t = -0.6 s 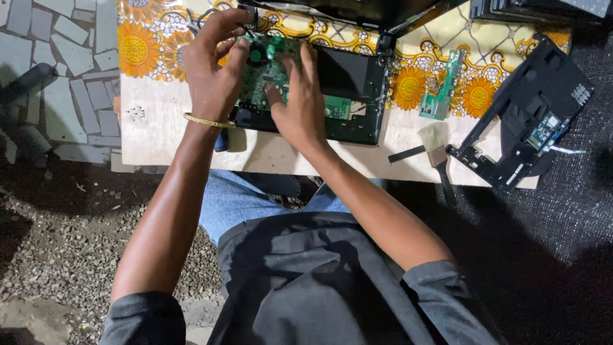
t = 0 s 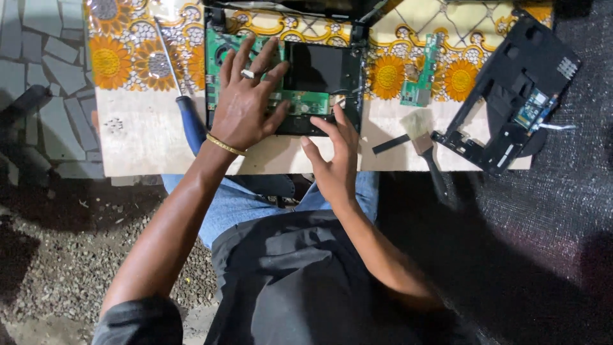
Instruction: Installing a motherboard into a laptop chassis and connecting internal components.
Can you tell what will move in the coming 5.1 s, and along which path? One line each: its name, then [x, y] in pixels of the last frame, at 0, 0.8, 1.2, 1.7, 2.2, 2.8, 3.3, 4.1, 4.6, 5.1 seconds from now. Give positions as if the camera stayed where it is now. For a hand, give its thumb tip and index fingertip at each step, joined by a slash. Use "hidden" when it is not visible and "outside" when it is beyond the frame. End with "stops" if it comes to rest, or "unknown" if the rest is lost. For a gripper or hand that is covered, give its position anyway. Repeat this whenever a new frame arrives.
thin internal laptop wire: [341, 94] [341, 94] [341, 94] [350, 92] [364, 91] [365, 91] [363, 90] [363, 89] [361, 88] [353, 74]
left hand: [284, 104]/[285, 64] [296, 113]/[298, 83] [296, 111]/[293, 76] [289, 120]/[299, 107] [354, 97]/[351, 79] [359, 84]/[353, 76] [358, 92]/[351, 87] [349, 81]/[347, 77] [357, 96]/[352, 84] [336, 81]/[345, 57]
right hand: [303, 145]/[311, 122] [285, 156]/[299, 117] [308, 150]/[312, 119] [367, 95]/[364, 87] [378, 91]/[372, 72] [375, 90]/[371, 79] [369, 93]/[370, 79] [369, 97]/[370, 79] [370, 96]/[366, 83] [369, 92]/[367, 83]

